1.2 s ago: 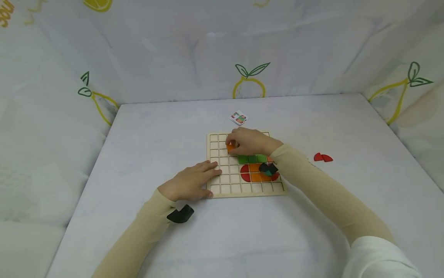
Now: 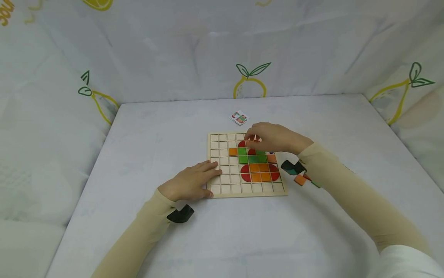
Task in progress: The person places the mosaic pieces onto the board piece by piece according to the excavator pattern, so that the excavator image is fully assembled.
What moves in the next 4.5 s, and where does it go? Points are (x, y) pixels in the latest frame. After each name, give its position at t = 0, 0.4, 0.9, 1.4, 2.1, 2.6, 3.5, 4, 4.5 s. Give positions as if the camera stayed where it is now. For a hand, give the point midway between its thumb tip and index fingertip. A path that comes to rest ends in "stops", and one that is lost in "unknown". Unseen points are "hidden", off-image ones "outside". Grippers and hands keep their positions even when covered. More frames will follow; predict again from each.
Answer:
red quarter-circle tile: (319, 158) (319, 158) (319, 158) (319, 157) (315, 155) (311, 147) (267, 133) (277, 136) (280, 141)
right hand: (252, 146) (275, 145) (307, 145) (324, 157) (322, 156) (318, 151) (274, 137) (283, 140) (299, 151)

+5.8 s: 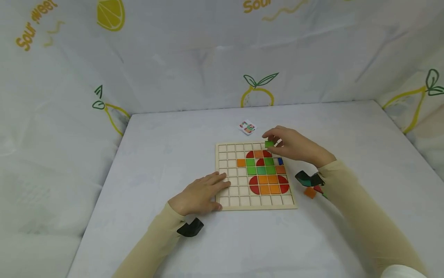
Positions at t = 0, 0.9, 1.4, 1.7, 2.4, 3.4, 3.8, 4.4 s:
red quarter-circle tile: (289, 151) (289, 151) (289, 151) (289, 151) hidden (289, 150) (290, 147) (257, 140)
green square tile: (269, 144) (231, 160) stops
right hand: (272, 146) (232, 161) (233, 164) (234, 165) (257, 148) (292, 152) (293, 149) (262, 143)

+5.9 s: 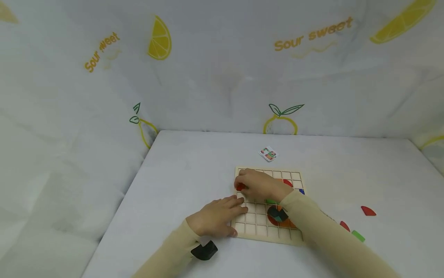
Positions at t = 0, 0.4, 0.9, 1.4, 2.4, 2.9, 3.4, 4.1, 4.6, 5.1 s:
green square tile: (358, 236) (358, 236) (358, 236) (358, 236) (358, 236) (358, 236) (358, 236) (358, 236) (353, 236) (349, 236)

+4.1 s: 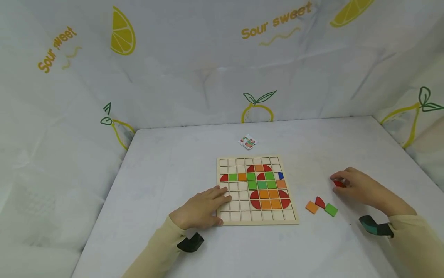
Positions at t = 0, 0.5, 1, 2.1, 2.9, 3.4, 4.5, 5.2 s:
green square tile: (331, 210) (327, 210) (324, 211) (309, 178) (255, 167) (232, 169) (224, 185) (224, 186)
right hand: (339, 186) (330, 203) (314, 210) (313, 184) (259, 171) (237, 172) (227, 187) (225, 188)

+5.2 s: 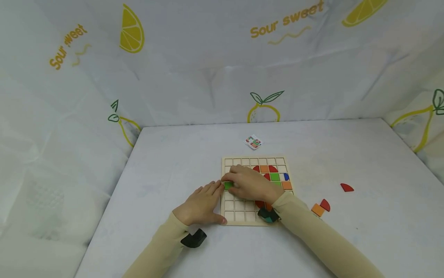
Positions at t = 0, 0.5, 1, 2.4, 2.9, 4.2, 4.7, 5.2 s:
orange square tile: (318, 210) (318, 210) (318, 210) (318, 210) (319, 210) (307, 194) (288, 183) (258, 172)
right hand: (230, 188) (233, 185) (232, 185) (316, 185) (317, 211) (307, 198) (292, 186) (261, 179)

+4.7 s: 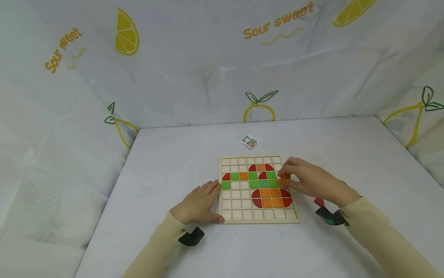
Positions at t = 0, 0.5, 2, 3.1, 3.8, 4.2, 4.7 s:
orange square tile: (283, 181) (253, 170) (226, 190) stops
right hand: (287, 183) (256, 178) (226, 192) (232, 189) (260, 174) (288, 169) (321, 171)

